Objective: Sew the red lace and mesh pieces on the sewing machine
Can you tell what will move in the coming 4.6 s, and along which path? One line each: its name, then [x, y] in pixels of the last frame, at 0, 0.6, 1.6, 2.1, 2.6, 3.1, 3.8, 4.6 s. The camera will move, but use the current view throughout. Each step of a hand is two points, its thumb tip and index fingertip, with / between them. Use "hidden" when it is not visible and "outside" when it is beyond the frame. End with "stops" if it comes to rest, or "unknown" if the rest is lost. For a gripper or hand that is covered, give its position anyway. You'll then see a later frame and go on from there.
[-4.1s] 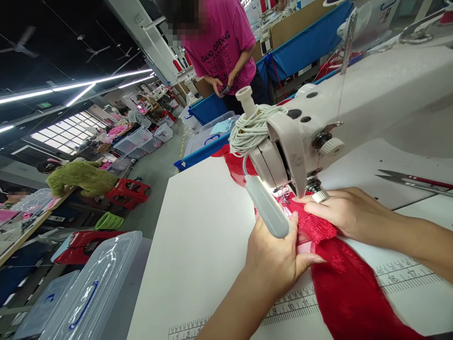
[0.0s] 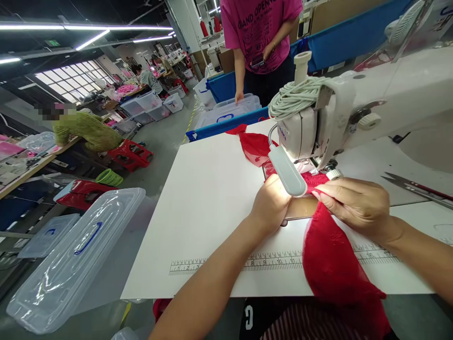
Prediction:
red lace and mesh piece: [306, 182] [307, 182] [304, 191] [302, 193] [303, 193] [303, 194] [303, 191] [299, 185]
right hand: [319, 190]/[312, 196] [318, 187]/[308, 192] [338, 189]/[315, 191] [337, 191]/[316, 196] [333, 194]/[318, 198] [332, 197]/[319, 201] [329, 192]/[314, 195] [312, 197]/[303, 197]

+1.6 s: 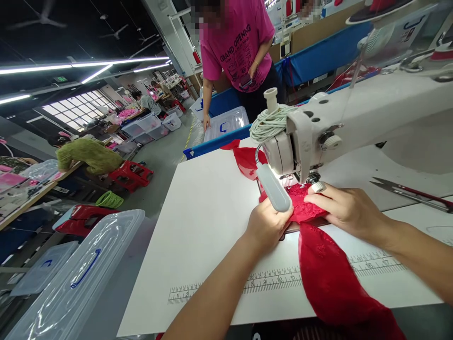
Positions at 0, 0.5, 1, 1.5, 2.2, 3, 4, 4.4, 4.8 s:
left hand: [288, 211]/[292, 215] [298, 226]/[296, 210] [307, 233]/[294, 209] [308, 237]/[293, 210] [312, 234]/[290, 208] [281, 210]/[296, 208] [293, 211]/[292, 218] [289, 208]/[291, 219] [285, 202]/[287, 217]
right hand: [329, 199]/[308, 203] [329, 201]/[309, 207] [326, 204]/[312, 209] [325, 207]/[313, 212] [322, 202]/[308, 206] [305, 209]/[297, 209] [301, 202]/[300, 211] [304, 205]/[297, 204] [320, 195]/[305, 200]

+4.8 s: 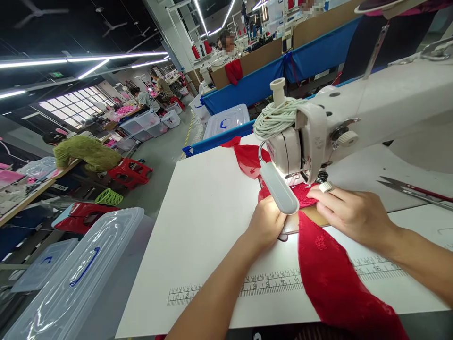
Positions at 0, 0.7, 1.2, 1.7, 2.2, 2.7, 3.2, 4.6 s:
red lace and mesh piece: [297, 195] [299, 198] [299, 198] [297, 195] [294, 194] [293, 193] [291, 193] [271, 191]
left hand: [289, 202]/[291, 217] [323, 239]/[302, 222] [333, 250]/[301, 215] [319, 237]/[298, 208] [320, 240]/[296, 206] [325, 243]/[297, 204] [326, 240]/[298, 204] [329, 243]/[298, 202]
right hand: [326, 195]/[310, 200] [315, 210]/[314, 222] [317, 209]/[312, 220] [315, 207]/[314, 217] [313, 202]/[308, 211] [314, 202]/[306, 211] [317, 200]/[302, 204] [315, 204]/[305, 212]

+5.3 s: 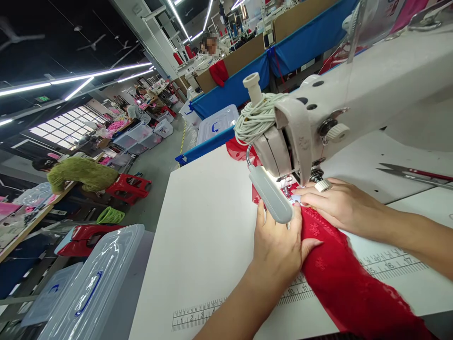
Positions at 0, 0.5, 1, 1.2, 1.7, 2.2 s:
red lace and mesh piece: [261, 193] [256, 187] [258, 192] [252, 180] stops
red lace and mesh piece: [237, 150] [237, 150] [231, 145] [230, 146] [227, 149] [227, 149]
red lace and mesh piece: [333, 264] [328, 257] [312, 235] [310, 230] [327, 256] [337, 271]
left hand: [319, 237]/[296, 203] [306, 225]/[293, 203] [259, 180]/[258, 160] [252, 164]/[244, 156] [269, 254]/[277, 236] [331, 288]/[329, 304]
right hand: [312, 202]/[304, 211] [312, 198]/[299, 207] [317, 188]/[305, 201] [312, 187]/[291, 189] [317, 189]/[300, 191] outside/[344, 303]

